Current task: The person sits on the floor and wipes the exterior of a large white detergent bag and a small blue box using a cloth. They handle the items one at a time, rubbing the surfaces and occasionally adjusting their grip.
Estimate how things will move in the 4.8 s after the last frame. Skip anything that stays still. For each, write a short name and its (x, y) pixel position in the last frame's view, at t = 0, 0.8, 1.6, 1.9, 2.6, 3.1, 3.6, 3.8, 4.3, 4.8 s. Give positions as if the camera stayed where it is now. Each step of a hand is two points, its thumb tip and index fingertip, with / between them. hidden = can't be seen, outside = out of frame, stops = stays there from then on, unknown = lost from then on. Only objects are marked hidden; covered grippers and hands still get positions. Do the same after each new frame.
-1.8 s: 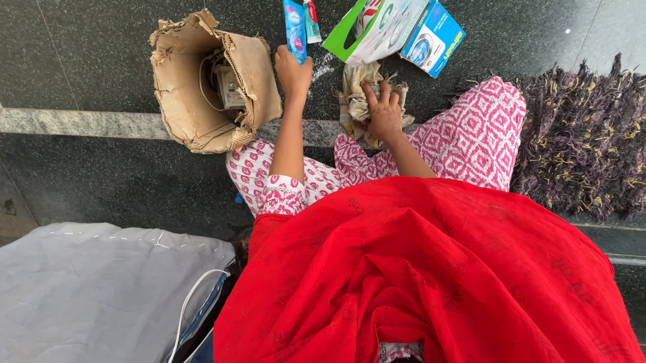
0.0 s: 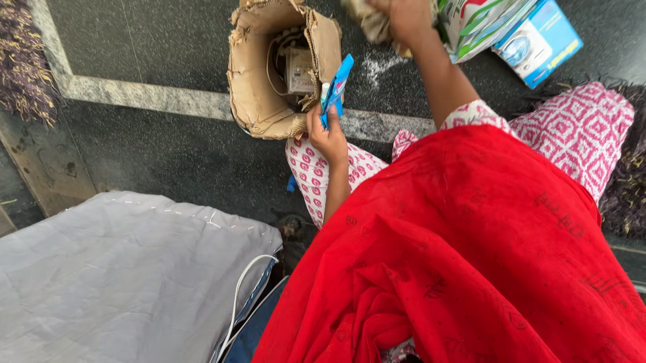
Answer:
blue detergent sachet: (336, 89) (334, 96) (309, 88) (300, 87) (292, 84) (320, 87) (401, 98) (395, 109) (392, 122) (392, 122)
crumpled beige cloth: hidden (387, 80) (357, 100) (414, 59) (377, 79) (377, 99) (415, 103) stops
torn open cardboard box: (285, 67) (278, 74) (270, 79) (273, 78) (268, 76) (275, 74) (293, 81) stops
small toothpaste tube: (325, 95) (320, 91) hidden hidden hidden hidden (378, 89) (359, 101) stops
left hand: (332, 106)/(323, 101) (327, 108)/(320, 100) (305, 101)/(297, 94) (296, 95)/(285, 85) (290, 84)/(280, 76) (312, 96)/(302, 90) (398, 112)/(375, 97) (399, 121)/(381, 110) (480, 166)/(472, 137) (433, 149)/(430, 144)

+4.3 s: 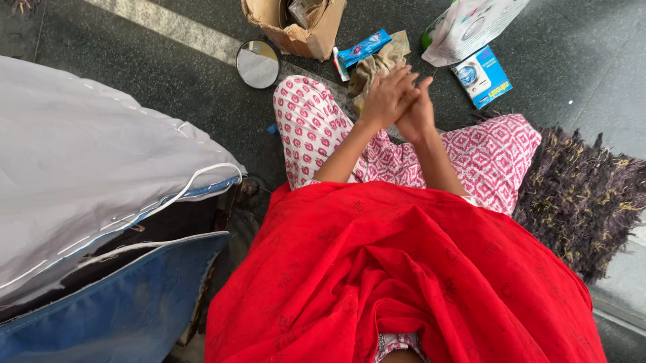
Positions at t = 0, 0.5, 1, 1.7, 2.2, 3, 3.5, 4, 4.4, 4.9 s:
blue detergent sachet: (363, 47) (363, 47) (363, 47) (360, 32) (356, 33) (419, 91) (363, 78) (378, 91) (398, 103) (406, 114)
crumpled beige cloth: (376, 69) (376, 69) (376, 69) (376, 69) (376, 69) (376, 69) (376, 69) (407, 77) (427, 91) (418, 94)
left hand: (414, 92)/(413, 74) (382, 98)/(380, 97) (375, 78)/(389, 75) (352, 59)/(347, 36) (352, 54)/(350, 52) (405, 98)/(398, 85) (375, 82)/(370, 71) (384, 100)/(384, 90) (397, 112)/(399, 98) (393, 121)/(404, 109)
right hand: (425, 82)/(399, 75) (421, 108)/(414, 105) (386, 97)/(386, 85) (414, 104)/(412, 101) (409, 102)/(406, 98) (430, 96)/(422, 96) (402, 97)/(402, 91) (413, 99)/(417, 96) (404, 114)/(399, 103) (413, 119)/(419, 100)

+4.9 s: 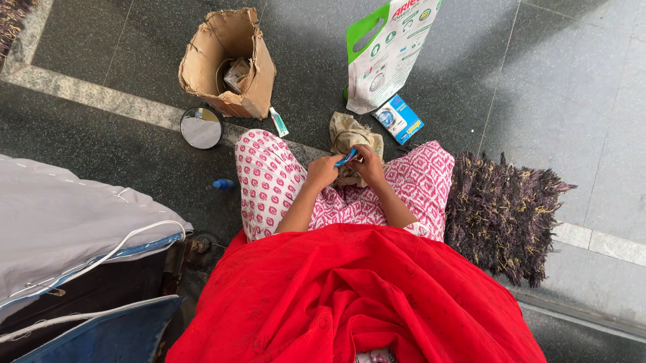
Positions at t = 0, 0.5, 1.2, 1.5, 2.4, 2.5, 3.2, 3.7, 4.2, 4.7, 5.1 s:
blue detergent sachet: (345, 158) (327, 153) (337, 150) (345, 152) (344, 157) (347, 159) (347, 143) (311, 135) (341, 150) stops
left hand: (336, 166)/(343, 155) (338, 147)/(336, 159) (333, 166)/(336, 155) (334, 167)/(341, 161) (339, 157)/(344, 155) (341, 157)/(347, 154) (355, 156)/(336, 134) (308, 134)/(320, 128) (345, 161)/(349, 153) (339, 160)/(346, 149) (340, 155)/(344, 152)
right hand: (352, 162)/(354, 146) (343, 165)/(343, 157) (342, 163)/(339, 153) (354, 158)/(353, 148) (346, 164)/(344, 152) (348, 163)/(347, 151) (347, 155)/(351, 146) (360, 149)/(362, 145) (349, 154)/(349, 149) (352, 153)/(351, 141) (354, 152)/(355, 145)

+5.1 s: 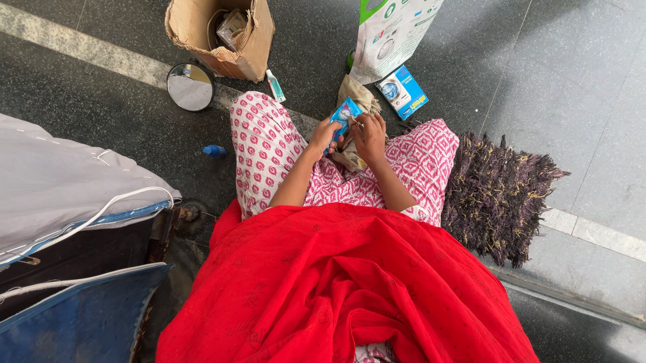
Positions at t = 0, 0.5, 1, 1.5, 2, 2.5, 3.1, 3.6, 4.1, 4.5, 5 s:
blue detergent sachet: (342, 121) (348, 118) (344, 113) (339, 112) (340, 115) (330, 111) (342, 120) (339, 110) (343, 111) (328, 118) (336, 128)
left hand: (339, 127)/(343, 124) (345, 126)/(347, 126) (342, 118)/(341, 124) (338, 117)/(342, 117) (321, 103)/(334, 118) (313, 101)/(331, 115) (328, 106)/(339, 131) (323, 104)/(337, 123) (335, 107)/(342, 120) (336, 120)/(330, 114) (336, 130)/(337, 121)
right hand: (354, 126)/(357, 118) (354, 125)/(353, 117) (343, 136)/(345, 118) (354, 127)/(353, 116) (337, 139)/(330, 129) (340, 142)/(328, 133) (357, 127)/(350, 112) (354, 132)/(347, 120) (357, 127)/(350, 116) stops

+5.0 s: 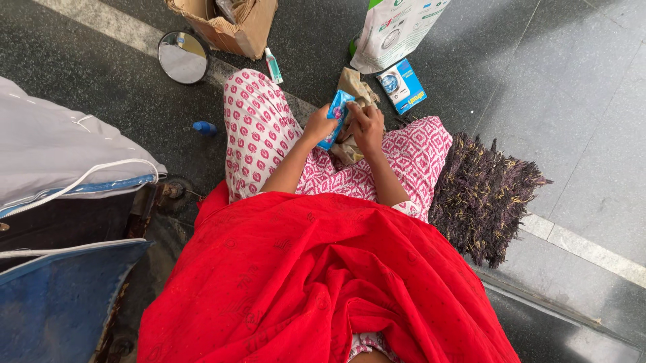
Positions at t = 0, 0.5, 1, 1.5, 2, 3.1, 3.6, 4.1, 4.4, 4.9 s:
blue detergent sachet: (335, 118) (341, 124) (345, 119) (349, 120) (334, 110) (339, 119) (344, 124) (332, 119) (338, 125) (337, 125)
right hand: (354, 118)/(347, 105) (355, 119)/(353, 107) (356, 125)/(354, 105) (358, 126)/(362, 115) (345, 129)/(345, 117) (345, 130)/(344, 114) (341, 132)/(347, 121) (357, 121)/(361, 116) (346, 124)/(348, 119) (346, 130)/(348, 115)

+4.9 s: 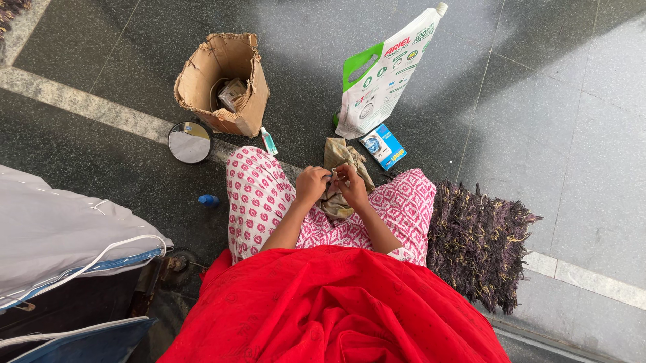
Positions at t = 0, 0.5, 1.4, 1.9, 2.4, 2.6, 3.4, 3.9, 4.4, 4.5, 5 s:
blue detergent sachet: (329, 178) (339, 181) (335, 173) (333, 169) (325, 170) (322, 175) (331, 171) (335, 161) (311, 160) (316, 166) (325, 172)
left hand: (328, 177)/(329, 175) (337, 180)/(337, 175) (340, 179)/(340, 176) (320, 158)/(321, 155) (317, 173)/(320, 167) (317, 175)/(322, 167) (328, 168)/(331, 163) (334, 169)/(321, 152) (323, 169)/(316, 168) (324, 174)/(315, 168) (327, 184)/(327, 175)
right hand: (338, 182)/(338, 169) (336, 185)/(337, 172) (335, 187)/(337, 175) (342, 179)/(343, 171) (339, 181)/(336, 174) (346, 178)/(345, 169) (333, 181)/(339, 167) (337, 177)/(340, 171) (340, 175)/(349, 166) (341, 174)/(351, 167) (331, 188)/(322, 171)

